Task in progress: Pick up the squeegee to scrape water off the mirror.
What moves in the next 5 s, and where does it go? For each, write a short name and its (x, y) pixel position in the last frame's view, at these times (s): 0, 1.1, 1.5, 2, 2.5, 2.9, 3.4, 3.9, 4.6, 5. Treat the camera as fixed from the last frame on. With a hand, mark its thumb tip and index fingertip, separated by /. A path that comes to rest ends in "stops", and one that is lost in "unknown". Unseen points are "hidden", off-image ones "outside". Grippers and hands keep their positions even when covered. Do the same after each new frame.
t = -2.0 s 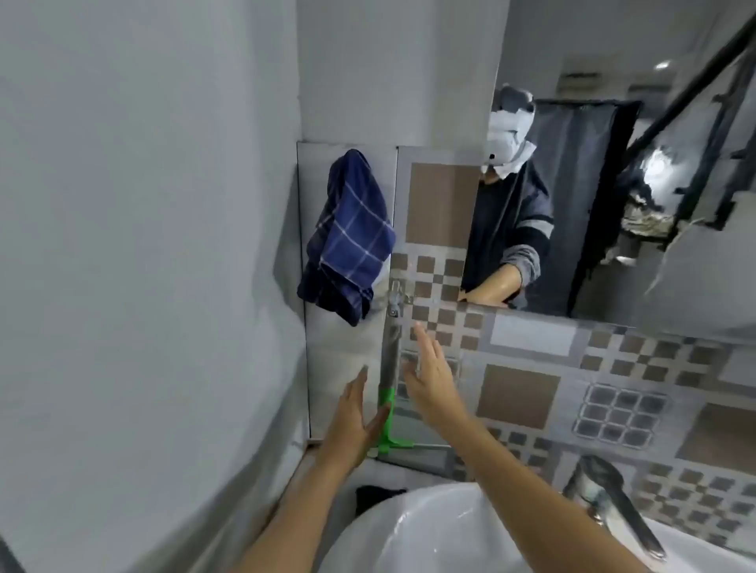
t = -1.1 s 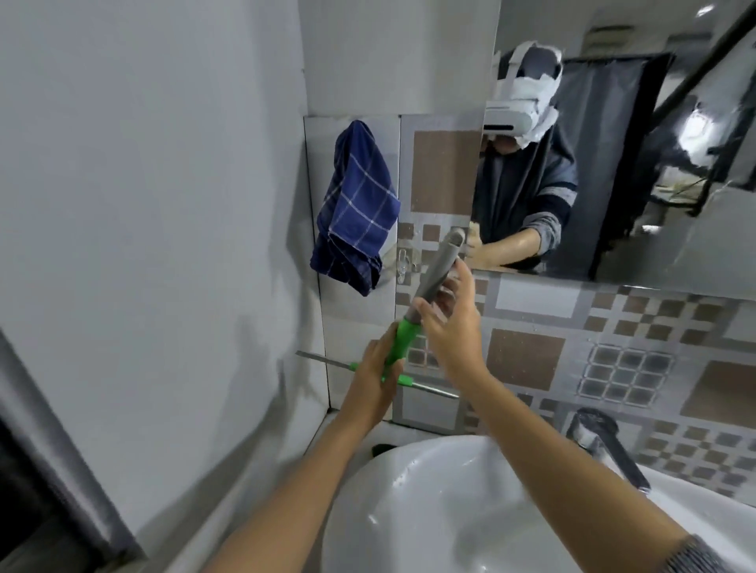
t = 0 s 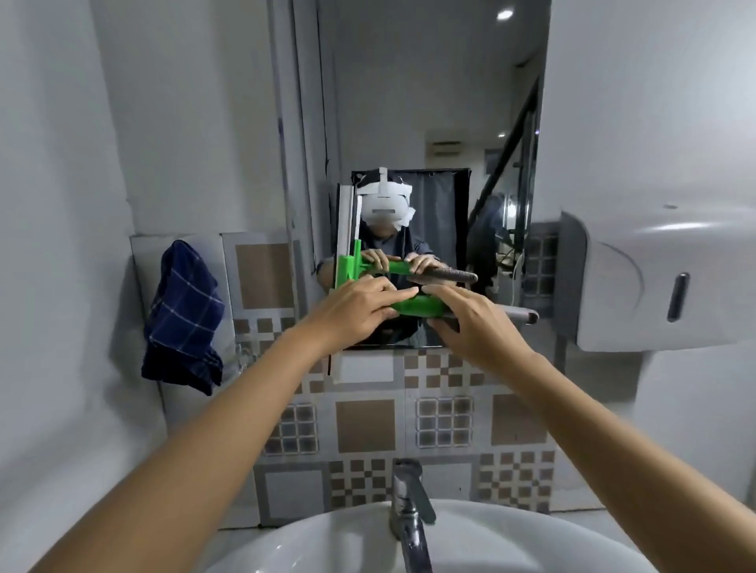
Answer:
green and grey squeegee: (422, 306) (347, 39) (352, 29) (422, 28) (496, 40) (499, 83) (450, 129) (370, 120) (361, 142) (409, 140)
left hand: (393, 304)/(415, 276) (333, 202)/(307, 172) (336, 206)/(310, 171) (337, 209)/(309, 176) (331, 212)/(308, 178) (332, 211)/(303, 174) (329, 226)/(305, 174) (319, 247)/(301, 194) (331, 268)/(308, 223) (337, 274)/(307, 231)
right hand: (431, 319)/(425, 285) (351, 48)/(350, 40) (358, 37)/(360, 38) (427, 46)/(429, 45) (506, 59)/(503, 61) (497, 102)/(499, 109) (437, 139)/(439, 161) (357, 128)/(362, 151) (369, 159)/(384, 164) (419, 153)/(430, 146)

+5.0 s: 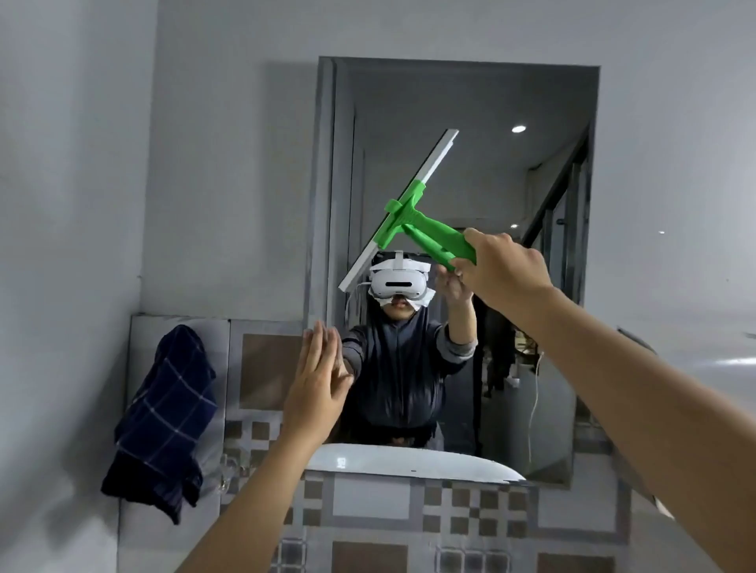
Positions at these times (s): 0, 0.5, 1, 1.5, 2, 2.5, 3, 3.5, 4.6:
green and grey squeegee: (449, 239) (547, 271) (535, 308) (500, 347) (440, 339) (372, 307) (393, 329) (458, 329) (528, 436)
left hand: (352, 373)/(325, 322) (354, 370)/(328, 321) (349, 376)/(326, 323) (339, 385)/(320, 332) (339, 394)/(328, 337) (336, 397)/(327, 347) (347, 433)/(330, 375) (352, 438)/(332, 382) (339, 400)/(317, 353)
right hand: (458, 251)/(470, 245) (557, 286)/(565, 284) (531, 329)/(540, 331) (484, 365)/(488, 378) (415, 339)/(407, 359) (357, 318)/(366, 336) (396, 350)/(414, 339) (476, 343)/(486, 327) (523, 465)/(543, 463)

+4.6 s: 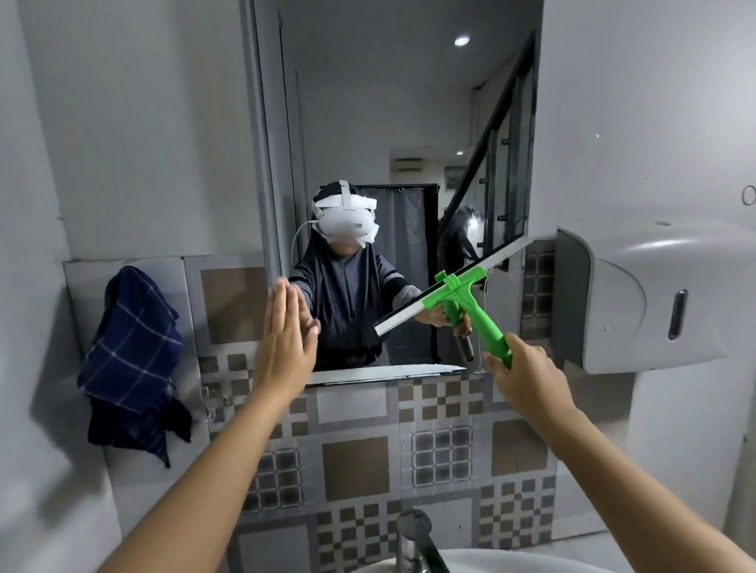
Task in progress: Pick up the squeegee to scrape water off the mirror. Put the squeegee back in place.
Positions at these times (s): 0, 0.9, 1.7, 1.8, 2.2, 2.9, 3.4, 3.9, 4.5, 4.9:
green and grey squeegee: (487, 328) (395, 369) (331, 393) (329, 394) (351, 393) (474, 408) (505, 445) (464, 437) (352, 420) (264, 450)
left hand: (313, 323)/(286, 281) (293, 249)/(277, 197) (294, 254)/(279, 210) (296, 259)/(281, 214) (303, 290)/(286, 245) (314, 306)/(290, 268) (342, 361)/(327, 331) (427, 439)/(436, 387) (324, 434)/(330, 397) (266, 470)/(268, 435)
right hand: (484, 351)/(499, 348) (382, 374)/(378, 395) (323, 412)/(332, 428) (323, 416)/(334, 427) (357, 409)/(373, 398) (474, 428)/(490, 433) (503, 466)/(520, 489) (467, 460)/(472, 434) (382, 420)/(386, 373) (293, 388)/(362, 346)

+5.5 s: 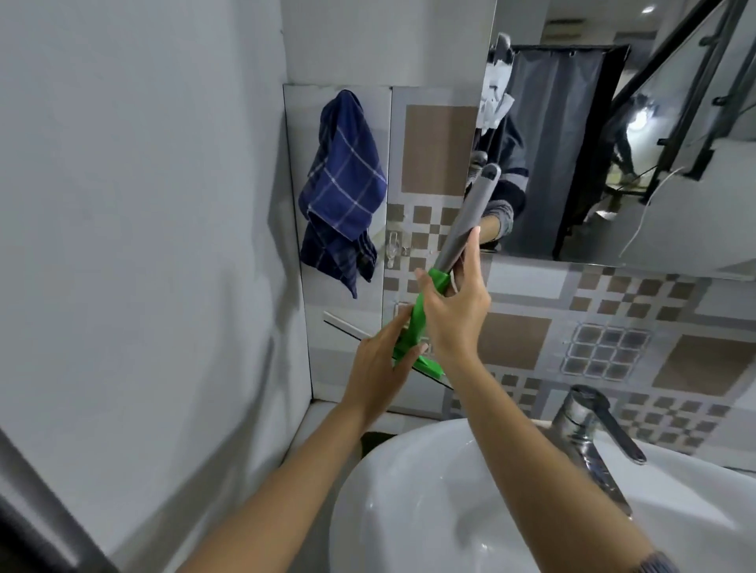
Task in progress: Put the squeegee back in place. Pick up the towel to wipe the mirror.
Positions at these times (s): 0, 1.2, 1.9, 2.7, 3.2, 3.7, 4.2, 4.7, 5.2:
green and grey squeegee: (425, 301) (381, 357) (379, 353) (389, 346) stops
blue plaid towel: (343, 191) (343, 191) (343, 191) (342, 198) (374, 170) (444, 187) (483, 254) (580, 269) (721, 247)
left hand: (423, 342)/(421, 305) (388, 393)/(371, 357) (381, 383)/(373, 353) (335, 131)/(320, 102) (347, 112)/(318, 60) (407, 146)/(436, 140) (486, 185)/(519, 158) (563, 217)/(592, 189) (714, 221)/(739, 212)
right hand: (417, 274)/(476, 231) (365, 349)/(395, 304) (372, 346)/(395, 303) (349, 122)/(364, 100) (388, 71)/(378, 59) (455, 51)/(442, 28) (567, 138)/(562, 109) (669, 203)/(666, 148) outside

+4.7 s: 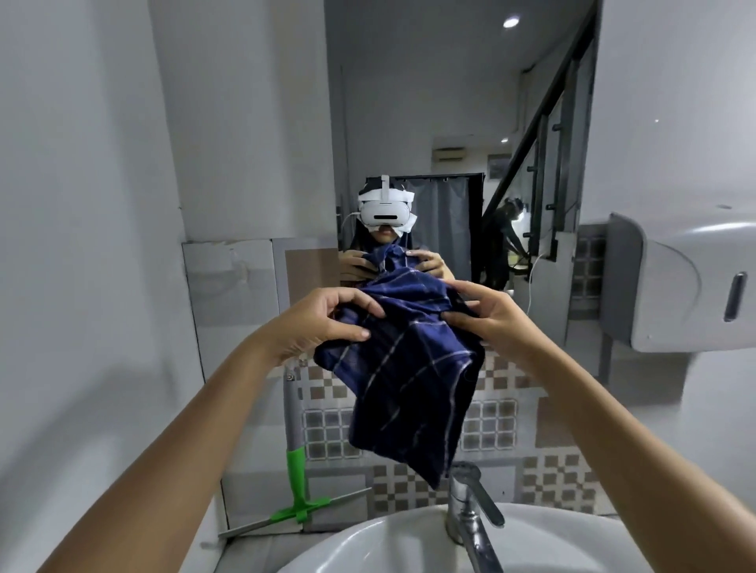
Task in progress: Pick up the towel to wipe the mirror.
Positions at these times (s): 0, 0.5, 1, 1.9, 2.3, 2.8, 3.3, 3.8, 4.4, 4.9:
blue plaid towel: (411, 366) (488, 339) (452, 380) (437, 380) (436, 334) (436, 117) (401, 122) (401, 116) (412, 113) (422, 103)
left hand: (373, 336)/(385, 316) (460, 329)/(473, 321) (458, 363)/(477, 350) (420, 350)/(424, 309) (408, 304)/(400, 263) (408, 53)/(399, 21) (403, 58)/(398, 16) (386, 70)/(384, 22) (383, 94)/(372, 44) (383, 118)/(373, 73)
right hand: (442, 316)/(431, 283) (482, 281)/(464, 260) (496, 313)/(484, 300) (466, 331)/(460, 316) (462, 273)/(452, 263) (474, 29)/(470, 18) (411, 79)/(425, 47) (396, 87)/(421, 48) (404, 94)/(417, 37) (399, 57)/(413, 18)

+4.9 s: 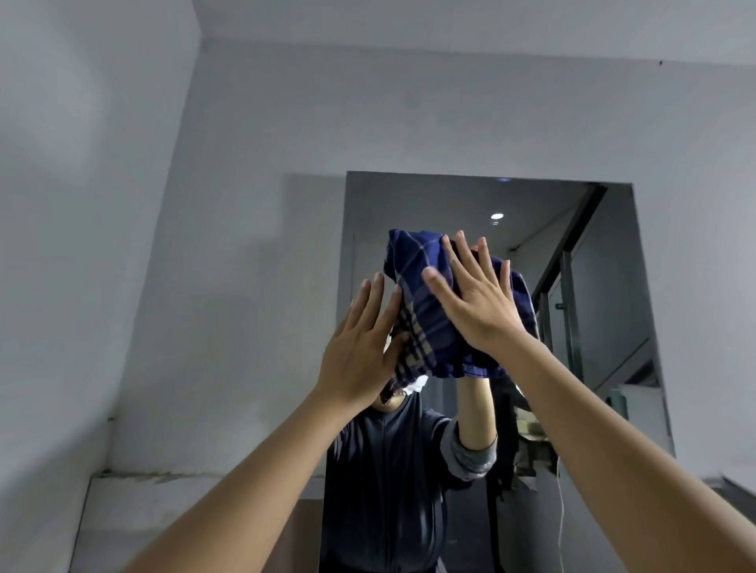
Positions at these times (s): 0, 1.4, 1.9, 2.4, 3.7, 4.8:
blue plaid towel: (449, 307) (542, 235) (554, 266) (435, 317) (461, 420) (470, 451)
left hand: (405, 329)/(396, 280) (396, 367)/(380, 317) (395, 368)/(380, 316) (393, 452)/(375, 400) (394, 567)/(368, 497) (386, 344)/(384, 293)
right hand: (430, 269)/(443, 232) (523, 203)/(547, 166) (546, 230)/(591, 213) (401, 311)/(389, 267) (416, 415)/(397, 371) (449, 416)/(482, 385)

